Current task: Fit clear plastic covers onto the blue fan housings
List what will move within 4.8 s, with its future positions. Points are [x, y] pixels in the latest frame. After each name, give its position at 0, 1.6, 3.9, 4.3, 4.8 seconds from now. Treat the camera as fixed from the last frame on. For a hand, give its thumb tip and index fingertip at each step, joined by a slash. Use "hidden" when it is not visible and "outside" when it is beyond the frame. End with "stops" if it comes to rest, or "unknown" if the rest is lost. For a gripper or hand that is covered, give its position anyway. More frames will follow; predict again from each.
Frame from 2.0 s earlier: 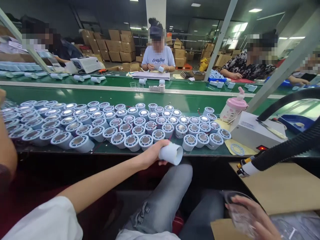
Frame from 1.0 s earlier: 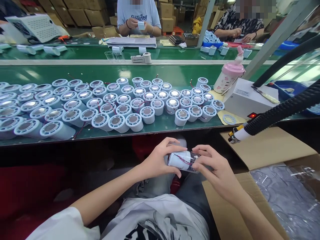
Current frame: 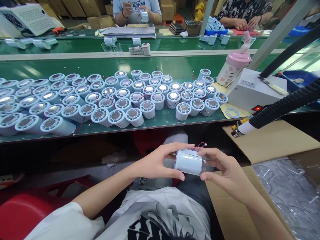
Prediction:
blue fan housing: [188, 162] [191, 162] [150, 58] stops
blue fan housing: [147, 109] [147, 109] [165, 129] [170, 144] [176, 159]
clear plastic cover: [193, 163] [195, 163] [150, 60] stops
clear plastic cover: hidden hidden [216, 164] [194, 160] [193, 153]
left hand: [187, 182]/[195, 147] [189, 177]/[193, 147] [165, 124]/[158, 115] [167, 136]/[176, 144] [183, 162]/[185, 155]
right hand: [199, 174]/[197, 156] [204, 167]/[201, 158] [220, 172]/[211, 157] [193, 168]/[189, 152] [190, 160]/[185, 153]

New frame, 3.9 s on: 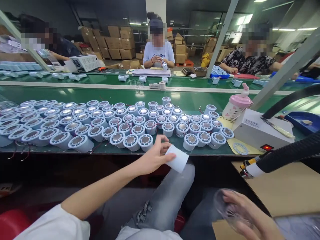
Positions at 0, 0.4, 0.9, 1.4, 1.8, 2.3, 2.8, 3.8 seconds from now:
blue fan housing: [177, 159] [180, 174] [186, 193] [190, 188] [197, 190] [200, 199] [202, 203] [200, 196]
clear plastic cover: [230, 209] [205, 198] [203, 189] [201, 193] [202, 192] [205, 202] [206, 206] [204, 199]
left hand: [177, 155]/[171, 144] [177, 165]/[185, 175] [192, 199]/[195, 190] [194, 212]/[200, 181] [198, 206]/[205, 180] [196, 227]/[209, 183] [196, 230]/[211, 187] [199, 213]/[205, 182]
right hand: [235, 221]/[224, 197] [203, 208]/[199, 187] [200, 197]/[194, 187] [206, 190]/[205, 204] [207, 205]/[204, 192] [210, 218]/[210, 195] [215, 206]/[210, 193] [214, 203]/[211, 190]

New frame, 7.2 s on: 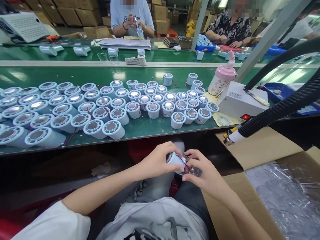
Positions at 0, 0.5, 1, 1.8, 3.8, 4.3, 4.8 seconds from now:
blue fan housing: [176, 163] [185, 166] [186, 169] [188, 171] [171, 64] [179, 82] [179, 82]
blue fan housing: [114, 129] [114, 129] [114, 129] [114, 129] [114, 129] [106, 134] [138, 143]
clear plastic cover: [190, 166] [189, 168] [190, 171] [193, 172] [171, 66] [179, 83] [179, 83]
left hand: [185, 170]/[184, 160] [185, 181]/[193, 155] [184, 187]/[193, 155] [183, 190]/[196, 158] [179, 55]/[172, 66] [135, 111]/[123, 116] [140, 135]/[142, 137]
right hand: [184, 173]/[187, 175] [196, 166]/[197, 171] [194, 184]/[193, 165] [200, 166]/[195, 162] [277, 204]/[286, 216] unknown

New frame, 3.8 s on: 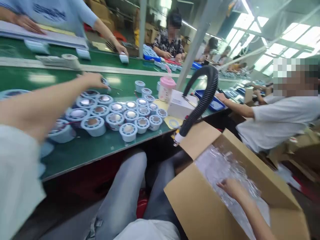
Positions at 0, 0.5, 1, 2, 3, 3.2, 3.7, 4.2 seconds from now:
blue fan housing: [105, 83] [132, 94] stops
blue fan housing: [62, 131] [8, 193] [77, 185] [136, 187] [142, 194] stops
clear plastic cover: [106, 85] [132, 96] stops
clear plastic cover: [223, 186] hidden hidden [143, 187] [147, 192] [149, 193] [149, 192] [146, 192]
left hand: [121, 72]/[115, 82] [61, 142]/[35, 155] [65, 179]/[75, 177] [135, 209]/[142, 173] [133, 228]/[145, 178] [134, 229]/[146, 179] [136, 224]/[145, 179] [134, 220]/[145, 173]

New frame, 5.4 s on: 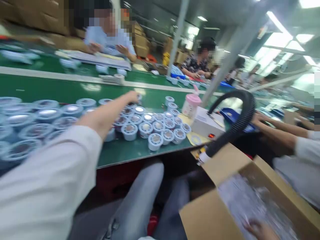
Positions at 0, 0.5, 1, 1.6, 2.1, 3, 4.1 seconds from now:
blue fan housing: hidden [14, 184] [76, 207] [146, 195] [150, 195] [157, 196] [162, 205]
clear plastic cover: [249, 223] [212, 214] [167, 204] [170, 189] [168, 192] [164, 195] [168, 203]

